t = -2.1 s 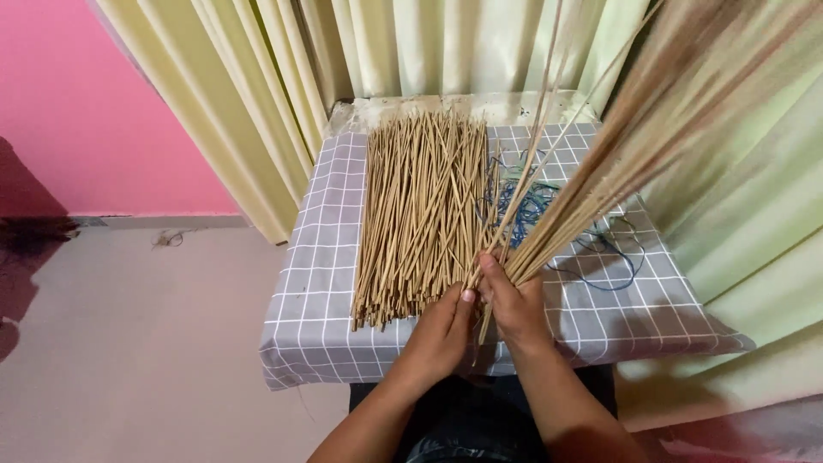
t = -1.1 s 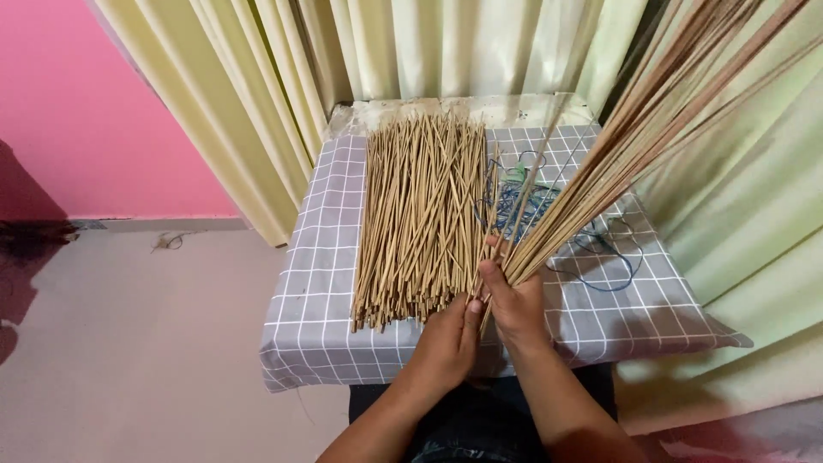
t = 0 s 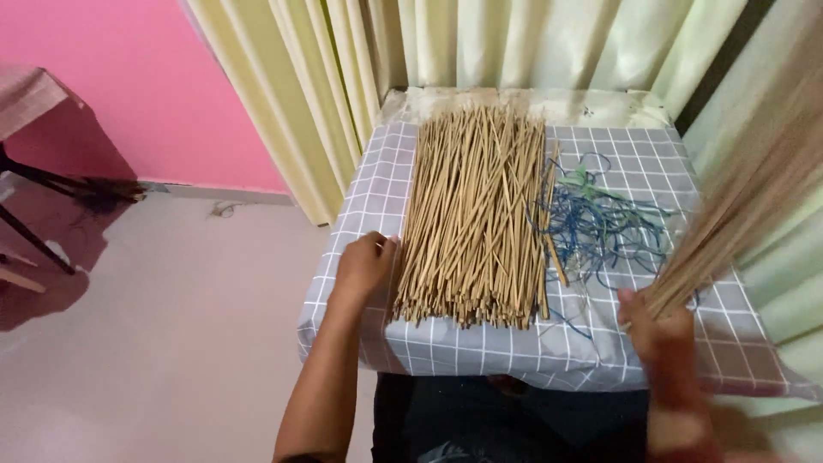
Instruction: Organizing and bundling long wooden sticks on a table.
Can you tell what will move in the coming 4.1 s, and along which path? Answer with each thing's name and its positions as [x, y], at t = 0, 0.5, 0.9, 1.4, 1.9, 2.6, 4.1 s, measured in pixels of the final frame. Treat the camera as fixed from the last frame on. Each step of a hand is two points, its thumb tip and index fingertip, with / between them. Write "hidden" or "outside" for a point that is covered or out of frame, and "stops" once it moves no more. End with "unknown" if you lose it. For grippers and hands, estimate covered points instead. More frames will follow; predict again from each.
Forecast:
bundle of long wooden sticks: [739, 206] [770, 239] [773, 231] [694, 161] [731, 180] [746, 195] [760, 168]
few thin wooden sticks: hidden [409, 205] [394, 183] [613, 178] [610, 169] [623, 174] hidden
left hand: [393, 235]/[387, 255] [402, 237]/[396, 250] [386, 220]/[385, 232] [528, 296]/[535, 305] [522, 304]/[528, 328] [533, 315]/[527, 343] [398, 238]/[391, 248]
right hand: [629, 291]/[628, 304] [648, 287]/[640, 315] [649, 289]/[640, 312] [549, 268]/[543, 273] [558, 267]/[551, 254] [549, 277]/[551, 261] [624, 282]/[624, 311]

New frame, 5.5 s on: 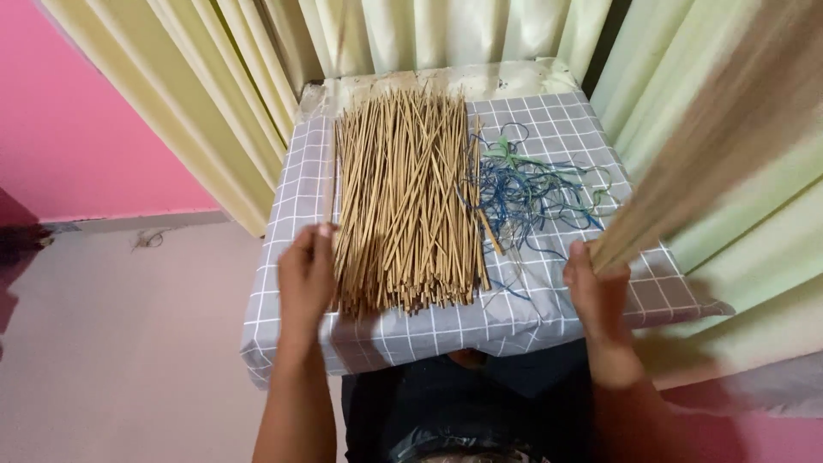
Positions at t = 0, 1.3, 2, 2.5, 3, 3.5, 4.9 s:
bundle of long wooden sticks: [707, 148] [696, 187] [618, 113] [293, 144] [245, 221] [255, 201] [264, 339]
green plastic string: [522, 161] [522, 161] [522, 161] [522, 161] [522, 161] [522, 161] [546, 156]
left hand: [329, 231]/[344, 231] [517, 339]/[494, 329] [504, 331]/[494, 316] [441, 271]/[439, 294] [438, 299]/[431, 338] [486, 340]/[463, 376] [391, 310]/[380, 303]
right hand: [574, 244]/[573, 252] [573, 268]/[570, 295] [545, 267]/[551, 280] [451, 359]/[460, 353] [441, 376]/[433, 348] [445, 398]/[430, 363] [559, 124]/[555, 128]

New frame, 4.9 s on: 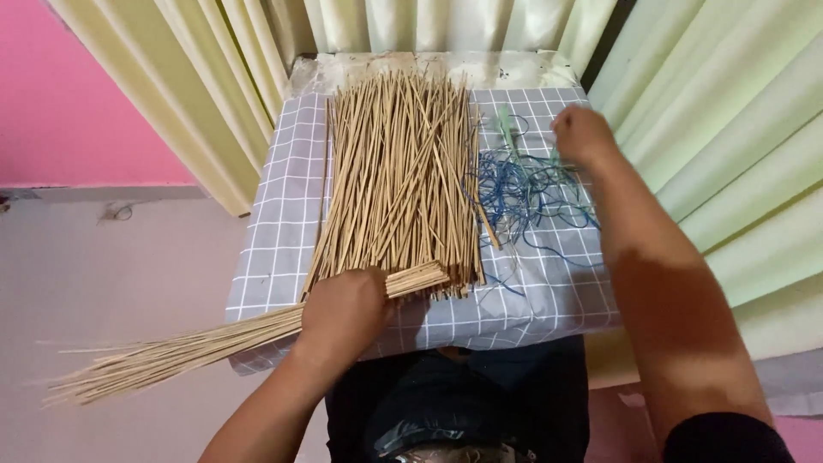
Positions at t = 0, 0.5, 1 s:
bundle of long wooden sticks: [251, 333] [259, 319] [269, 247]
green plastic string: [547, 154] [567, 121] outside
left hand: [385, 305]/[374, 298] [380, 292]/[367, 293] [376, 223]/[360, 222]

